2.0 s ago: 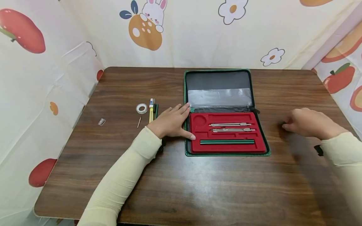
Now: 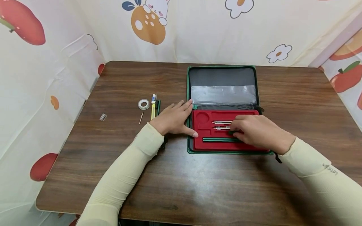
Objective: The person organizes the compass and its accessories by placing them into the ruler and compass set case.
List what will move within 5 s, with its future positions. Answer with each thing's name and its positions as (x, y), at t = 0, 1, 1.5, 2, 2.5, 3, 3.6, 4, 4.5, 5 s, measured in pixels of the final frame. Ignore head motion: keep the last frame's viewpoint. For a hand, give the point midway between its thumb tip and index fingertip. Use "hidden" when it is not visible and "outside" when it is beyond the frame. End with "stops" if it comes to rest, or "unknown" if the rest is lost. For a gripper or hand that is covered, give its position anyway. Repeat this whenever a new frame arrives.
white and blue eraser: (154, 97) (154, 97) (154, 97) (154, 97) (154, 97) (156, 96) (157, 93) (184, 99) (207, 111) (218, 121)
right hand: (233, 136) (237, 132) (257, 121) (256, 122) (263, 121) (266, 122) stops

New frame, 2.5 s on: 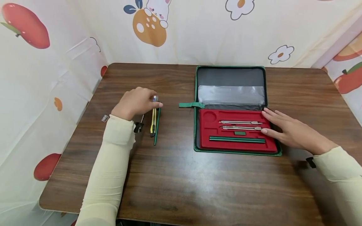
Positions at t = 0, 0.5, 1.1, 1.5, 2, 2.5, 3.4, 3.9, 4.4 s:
white and blue eraser: (155, 98) (157, 97) (159, 94) (186, 101) (211, 113) (222, 123) (224, 131) stops
left hand: (157, 104) (154, 102) (155, 99) (177, 104) (204, 117) (216, 126) (213, 132) (184, 121) (158, 121)

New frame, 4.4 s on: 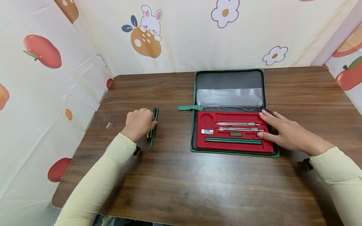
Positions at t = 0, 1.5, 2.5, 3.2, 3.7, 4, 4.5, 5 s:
green pencil: (154, 128) (215, 124) (238, 144) (244, 145) (235, 144) stops
yellow utility knife: (149, 134) (149, 134) (149, 134) (149, 134) (149, 134) (149, 134) (149, 134) (155, 116)
left hand: (154, 125) (204, 127) (232, 142) (240, 144) (229, 139) (209, 131) (171, 126) (151, 122)

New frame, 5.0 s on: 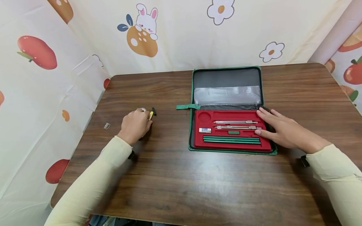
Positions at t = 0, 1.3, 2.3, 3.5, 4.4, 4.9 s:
yellow utility knife: (150, 116) (170, 112) (235, 110) (255, 113) (250, 115) (240, 116)
left hand: (148, 122) (170, 113) (229, 112) (252, 116) (246, 119) (232, 111)

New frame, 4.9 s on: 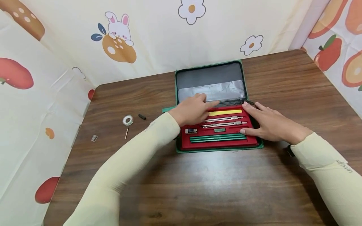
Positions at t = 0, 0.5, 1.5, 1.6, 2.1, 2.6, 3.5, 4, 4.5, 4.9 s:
small dark lead tube: (142, 117) (142, 117) (143, 118) (146, 117) (165, 117) (186, 121) (208, 130) stops
left hand: (215, 109) (170, 110) (141, 118) (142, 119) (164, 118) (186, 123) (210, 132) stops

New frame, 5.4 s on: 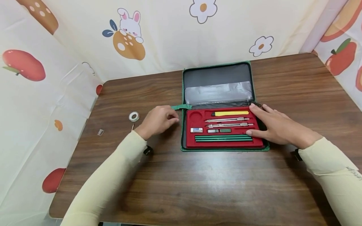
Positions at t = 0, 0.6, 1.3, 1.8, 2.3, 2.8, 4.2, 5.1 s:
white tape roll: (134, 116) (134, 116) (137, 115) (154, 112) (178, 110) (192, 114) (196, 117) (195, 117)
left hand: (178, 120) (140, 116) (140, 113) (158, 110) (183, 110) (197, 114) (196, 119) (143, 120)

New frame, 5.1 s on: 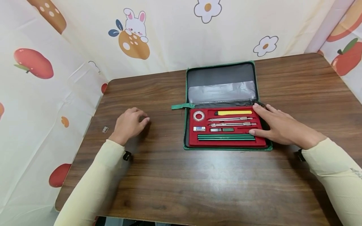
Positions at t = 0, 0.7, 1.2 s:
left hand: (147, 119) (114, 124) (115, 128)

